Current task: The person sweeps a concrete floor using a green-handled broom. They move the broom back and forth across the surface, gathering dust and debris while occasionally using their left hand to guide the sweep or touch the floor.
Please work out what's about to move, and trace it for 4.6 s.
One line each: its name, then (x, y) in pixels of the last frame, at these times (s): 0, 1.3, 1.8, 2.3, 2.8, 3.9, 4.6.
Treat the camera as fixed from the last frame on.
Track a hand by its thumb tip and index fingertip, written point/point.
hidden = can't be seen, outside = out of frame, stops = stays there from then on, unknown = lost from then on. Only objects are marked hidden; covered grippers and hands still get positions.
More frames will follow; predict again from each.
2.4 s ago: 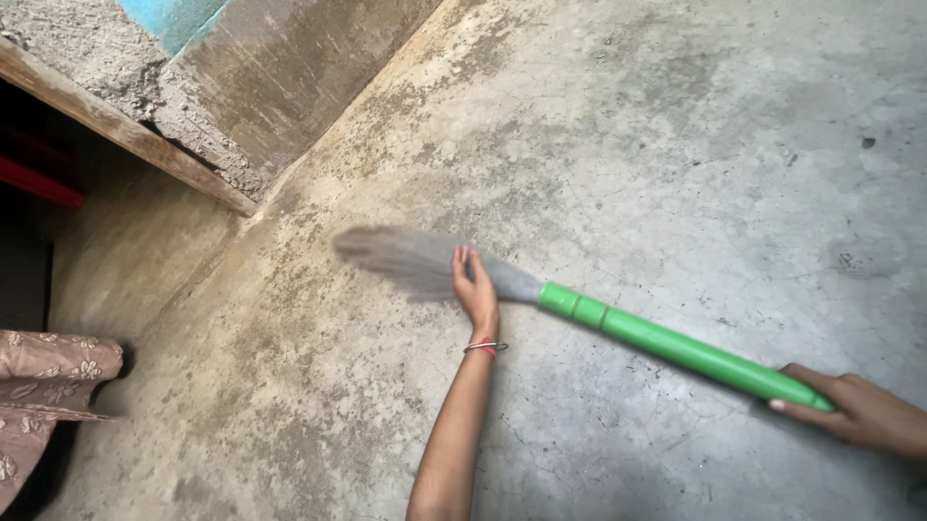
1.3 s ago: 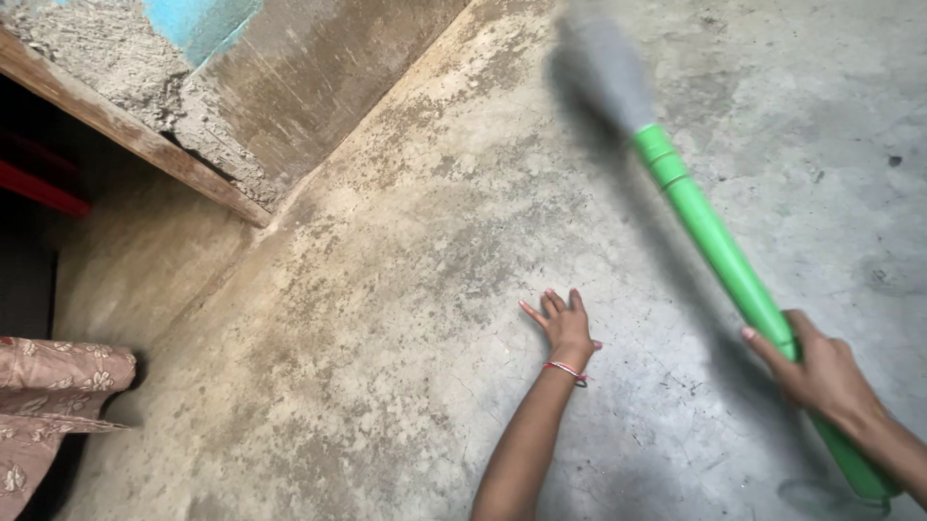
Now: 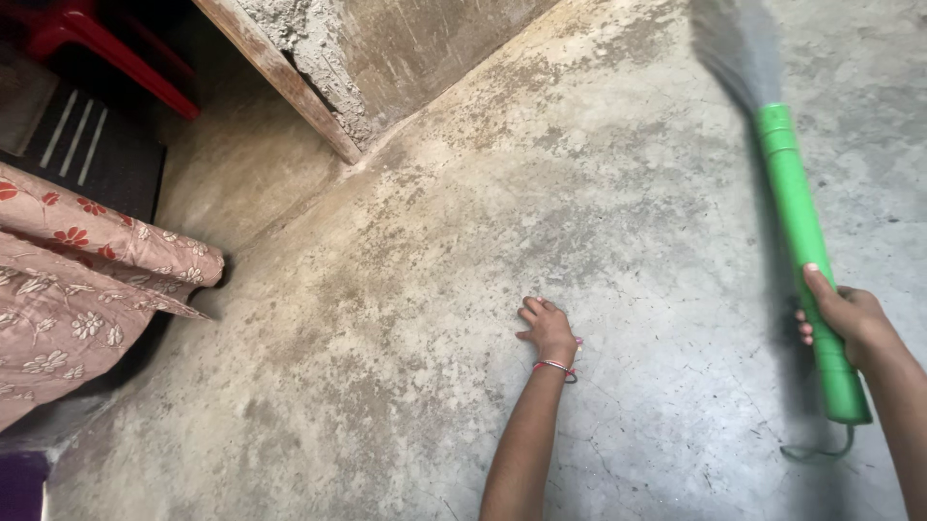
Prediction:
green-handled broom: (786, 174) (598, 134) (652, 128) (622, 186) (767, 130) (638, 231) (810, 168)
left hand: (580, 343)/(535, 299) (564, 337)/(538, 304) (558, 323)/(537, 302) (561, 330)/(539, 304) (561, 329)/(537, 305) (639, 352)/(623, 277) (646, 327)/(636, 284)
right hand: (794, 270)/(808, 297) (623, 186)/(651, 194) (652, 223)/(687, 228) (687, 262)/(699, 257) (785, 205)/(795, 228) (703, 322)/(724, 310) (834, 274)/(853, 278)

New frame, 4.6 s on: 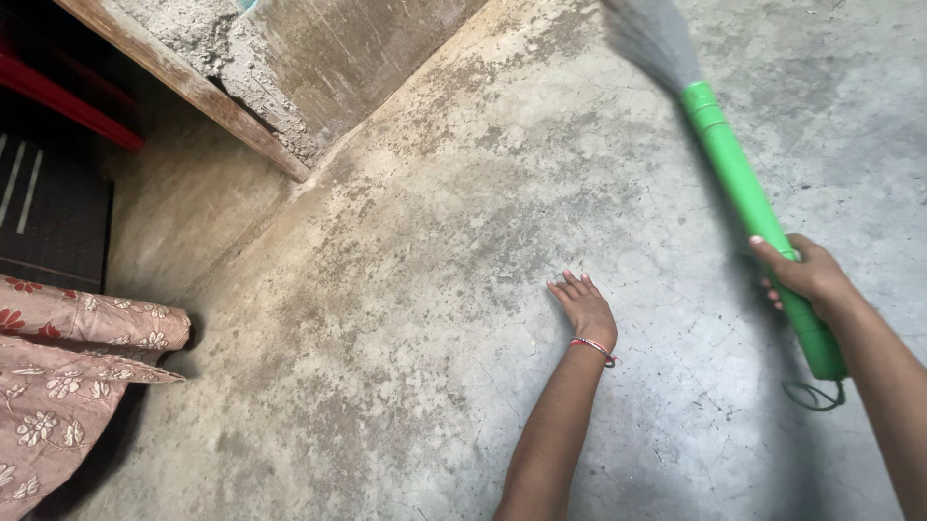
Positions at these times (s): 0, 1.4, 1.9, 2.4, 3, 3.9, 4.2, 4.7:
green-handled broom: (723, 148) (568, 320) (631, 244) (730, 185) (765, 159) (564, 184) (626, 146) (710, 124)
left hand: (594, 315)/(581, 274) (496, 291)/(463, 291) (528, 273)/(495, 263) (528, 271)/(496, 259) (508, 266)/(479, 261) (560, 270)/(522, 252) (556, 275)/(521, 258) (541, 276)/(504, 258)
right hand: (753, 247)/(774, 249) (682, 378)/(691, 346) (734, 330)/(759, 312) (792, 286)/(834, 284) (785, 281)/(817, 284) (623, 245)/(647, 231) (658, 219)/(684, 215) (713, 209)/(733, 226)

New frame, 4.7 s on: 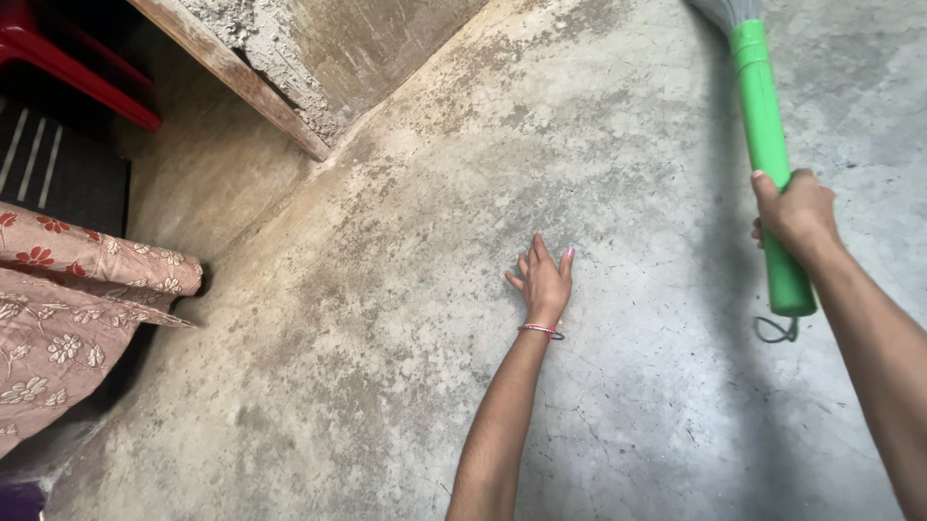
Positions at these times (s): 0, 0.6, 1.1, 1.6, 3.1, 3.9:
green-handled broom: (759, 93) (581, 303) (659, 260) (803, 168) (579, 118) (795, 68)
left hand: (571, 253)/(532, 235) (555, 260)/(520, 280) (625, 260)/(593, 250) (628, 260)/(578, 239) (575, 328)/(533, 280) (577, 326)/(529, 273)
right hand: (758, 181)/(777, 200) (707, 377)/(699, 346) (790, 341)/(807, 320) (883, 278)/(923, 287) (629, 175)/(658, 172) (789, 155)/(807, 185)

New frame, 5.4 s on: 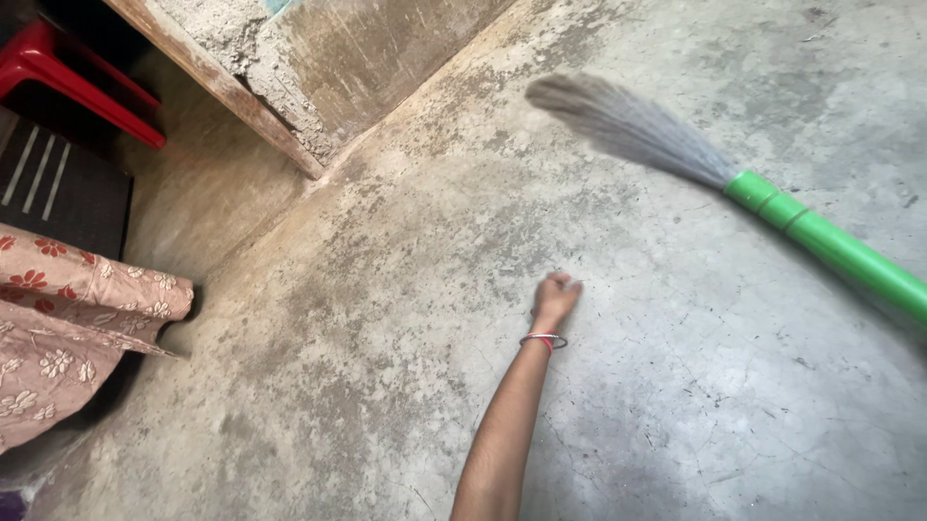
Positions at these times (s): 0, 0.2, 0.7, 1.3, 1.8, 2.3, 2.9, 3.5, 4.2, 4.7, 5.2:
green-handled broom: (818, 236) (853, 200) (619, 234) (594, 236) (758, 153) (554, 267) (575, 179) (716, 151) outside outside outside
left hand: (575, 287)/(559, 280) (608, 319)/(581, 295) (519, 242)/(490, 243) (529, 313)/(487, 289) (537, 327)/(498, 294) (519, 265)/(485, 261) (557, 266)/(521, 255) (559, 268)/(523, 257) (830, 303)/(818, 341) (893, 381)/(841, 431) (788, 341)/(785, 389)
right hand: (850, 345)/(889, 343) (856, 297)/(898, 302) (718, 340)/(739, 335) (678, 305)/(702, 294) (790, 254)/(825, 272) (644, 322)/(669, 312) (621, 239)/(651, 233) (734, 219)/(750, 247) (880, 270)/(870, 287) (889, 373)/(903, 392) (798, 327)/(801, 338)

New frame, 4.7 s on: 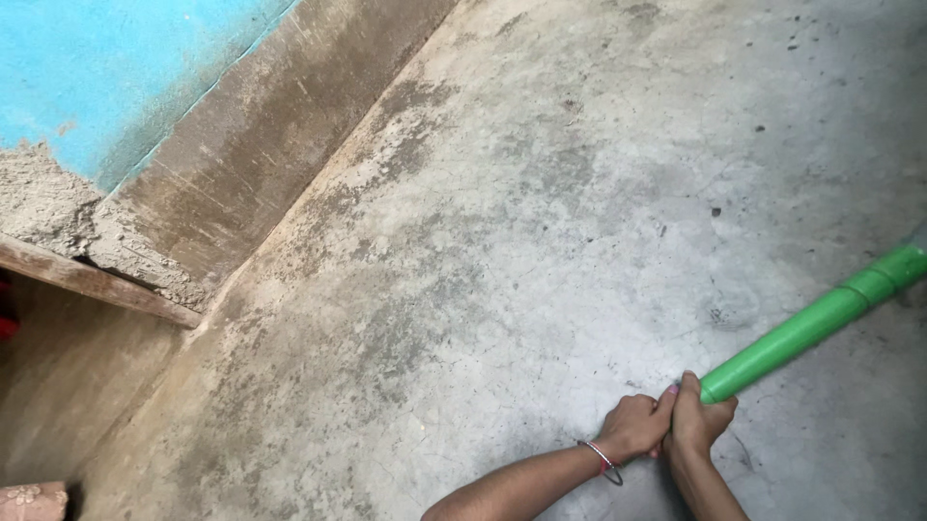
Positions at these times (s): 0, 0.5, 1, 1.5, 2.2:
green-handled broom: (840, 305) (685, 246) (742, 170) (913, 321) (720, 181)
left hand: (676, 386)/(664, 439) (609, 372)/(624, 412) (640, 349)/(615, 321) (626, 358)/(617, 304) (635, 351)/(618, 308)
right hand: (690, 373)/(707, 384) (617, 355)/(624, 363) (693, 305)/(703, 304) (878, 297)/(878, 306) (716, 294)/(732, 287)

